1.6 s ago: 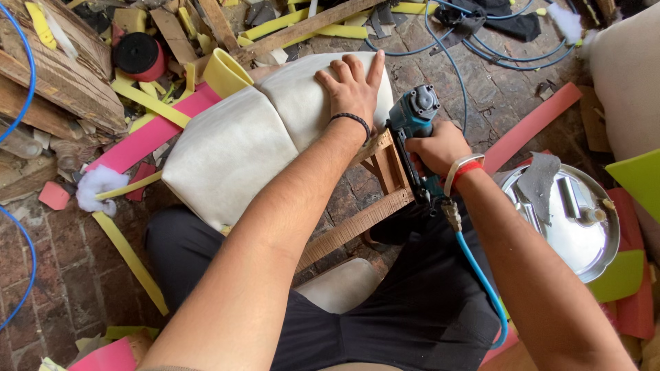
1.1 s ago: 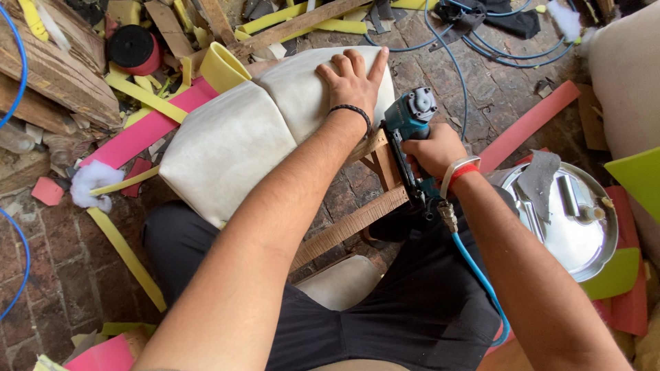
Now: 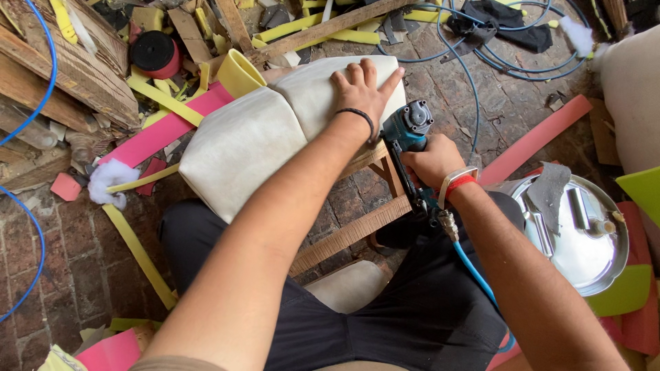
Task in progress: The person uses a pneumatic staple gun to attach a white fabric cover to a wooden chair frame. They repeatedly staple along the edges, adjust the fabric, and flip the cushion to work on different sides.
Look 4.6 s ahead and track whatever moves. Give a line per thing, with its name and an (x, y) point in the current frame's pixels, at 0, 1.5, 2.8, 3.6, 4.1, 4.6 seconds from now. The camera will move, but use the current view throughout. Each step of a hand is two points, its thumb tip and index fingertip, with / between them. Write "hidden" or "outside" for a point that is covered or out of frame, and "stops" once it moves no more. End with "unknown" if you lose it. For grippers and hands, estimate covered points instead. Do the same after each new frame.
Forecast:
teal pneumatic staple gun with air hose: (406, 141) (393, 148) (372, 156) (361, 163) (405, 154) (411, 144)
wooden chair frame with white cushion: (299, 150) (301, 144) (310, 143) (315, 142) (312, 142) (309, 146)
left hand: (369, 133)/(396, 65) (346, 134)/(368, 64) (336, 144)/(364, 74) (329, 138)/(365, 73) (361, 145)/(359, 70) (372, 138)/(347, 65)
right hand: (406, 158)/(413, 171) (390, 167)/(396, 175) (373, 176)/(380, 183) (361, 183)/(370, 185) (398, 171)/(402, 176) (406, 162)/(410, 167)

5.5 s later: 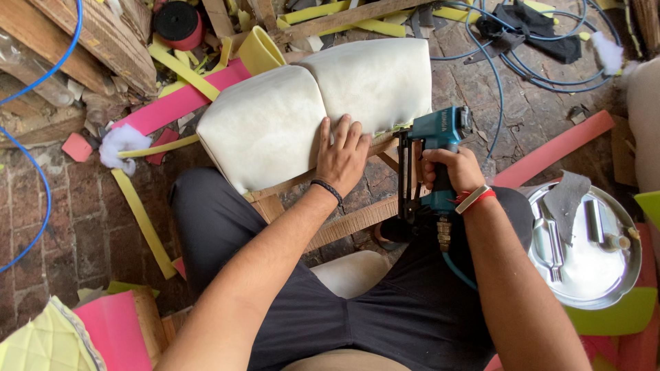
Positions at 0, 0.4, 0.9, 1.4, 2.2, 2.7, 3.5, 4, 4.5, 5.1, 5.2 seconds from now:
teal pneumatic staple gun with air hose: (435, 143) (424, 139) (399, 147) (399, 144) (434, 148) (429, 159) (401, 139) (444, 151) (451, 154) (456, 152) (438, 155)
wooden chair frame with white cushion: (320, 132) (313, 128) (316, 133) (325, 132) (329, 133) (323, 135) (327, 134) (325, 132) (335, 143) stops
left hand: (361, 146)/(365, 137) (350, 153)/(348, 154) (358, 136)/(341, 52) (364, 130)/(357, 54) (370, 140)/(368, 55) (365, 141)/(358, 69) (358, 118)/(372, 52) (374, 133)/(370, 50) (421, 169)/(407, 128) (399, 216)/(395, 208) (383, 215)/(382, 203)
right hand: (427, 151)/(427, 157) (418, 149)/(417, 155) (392, 165)/(395, 171) (394, 166)/(400, 176) (427, 160)/(427, 166) (424, 168)/(422, 174) (398, 163)/(403, 171) (439, 161)/(435, 164) (458, 161)/(445, 157) (472, 162)/(454, 155) (498, 184)/(489, 174)

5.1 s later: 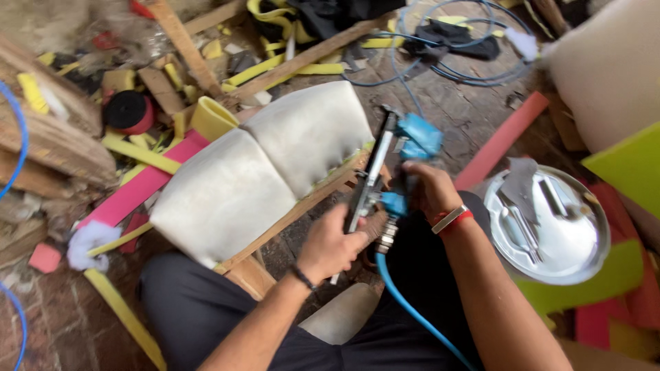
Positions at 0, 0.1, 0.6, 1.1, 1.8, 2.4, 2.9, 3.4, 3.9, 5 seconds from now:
teal pneumatic staple gun with air hose: (399, 161) (381, 168) (365, 201) (370, 221) (368, 195) (360, 194) (356, 205) (347, 206) (346, 205) (359, 166)
strip of metal staples: (552, 196) (552, 196) (551, 198) (540, 215) (552, 221) (375, 153) (363, 176) (349, 190) hidden hidden
left hand: (364, 234)/(360, 227) (348, 237)/(345, 226) (329, 264)/(319, 239) (334, 277)/(324, 244) (344, 250)/(332, 240) (334, 251)/(327, 227) (330, 251)/(327, 234) (325, 251)/(321, 235) (328, 250)/(321, 237) (322, 180)/(347, 193)
right hand: (416, 166)/(401, 163) (446, 178)/(437, 171) (550, 213)/(555, 196) (539, 229)/(550, 234) (551, 232)/(560, 226) (389, 164)/(382, 151) (386, 185)/(366, 179) (375, 186)/(347, 180) (361, 188)/(351, 158) (360, 174)/(347, 170)

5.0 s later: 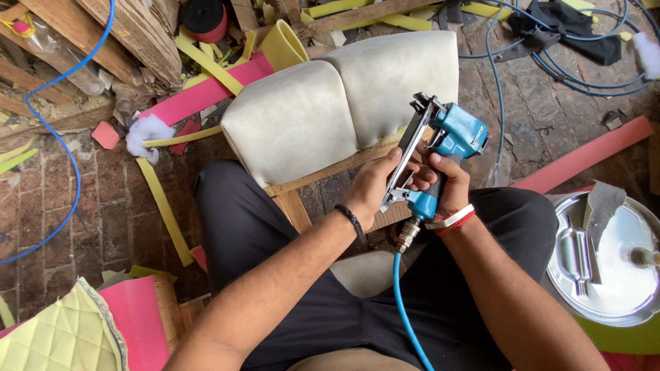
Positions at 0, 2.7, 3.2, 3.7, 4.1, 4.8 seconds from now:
right hand: (434, 156)/(419, 147) (434, 154)/(412, 142) (439, 157)/(419, 141) (429, 172)/(433, 173) (426, 176)/(434, 183) (433, 173)/(438, 177)

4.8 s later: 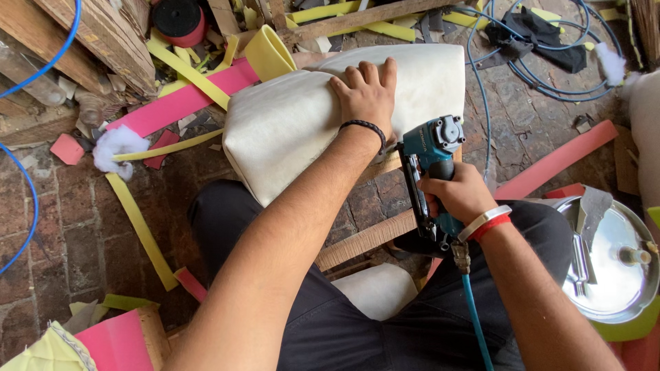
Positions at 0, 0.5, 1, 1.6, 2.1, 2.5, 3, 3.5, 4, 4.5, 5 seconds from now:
teal pneumatic staple gun with air hose: (431, 160) (426, 156) (396, 172) (388, 172) (380, 173) (379, 174) (369, 175) (359, 176) (344, 179) (338, 184) (331, 189)
left hand: (387, 138)/(385, 55) (337, 156)/(327, 71) (333, 152)/(338, 74) (333, 147)/(342, 72) (335, 141)/(346, 72) (325, 169)/(314, 78) (319, 158)/(320, 78) (313, 173)/(299, 79) (300, 158)/(290, 82) (290, 155)/(294, 82) (286, 162)/(296, 83)
right hand: (421, 182)/(426, 185) (415, 177)/(422, 186) (387, 192)/(391, 193) (380, 195)/(382, 196) (374, 198)/(379, 199) (370, 198)/(376, 203) (363, 199)/(369, 203) (354, 199)/(358, 200) (342, 202)/(347, 204) (335, 206)/(343, 209) (329, 210)/(334, 211)

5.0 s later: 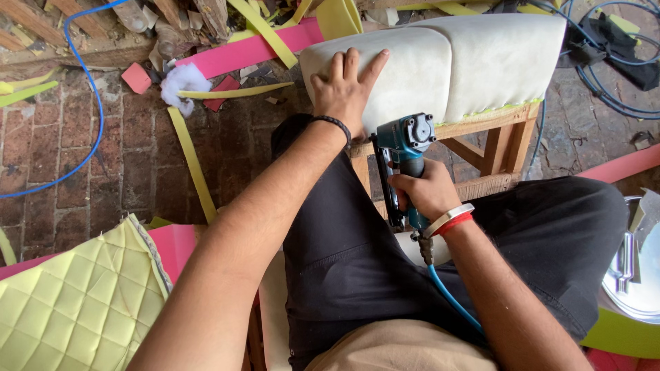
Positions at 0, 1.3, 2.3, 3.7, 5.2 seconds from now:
teal pneumatic staple gun with air hose: (405, 155) (387, 156) outside (659, 260) outside
wooden chair frame with white cushion: (431, 105) (433, 103) (423, 118) (416, 113) (409, 118)
left hand: (353, 127)/(384, 48) (344, 104)/(364, 58) (451, 123)/(443, 37) (442, 122)/(434, 41) (494, 118)/(528, 32)
right hand: (393, 177)/(397, 179) (381, 184)/(387, 181) (653, 254)/outside (504, 136)/(501, 125) outside

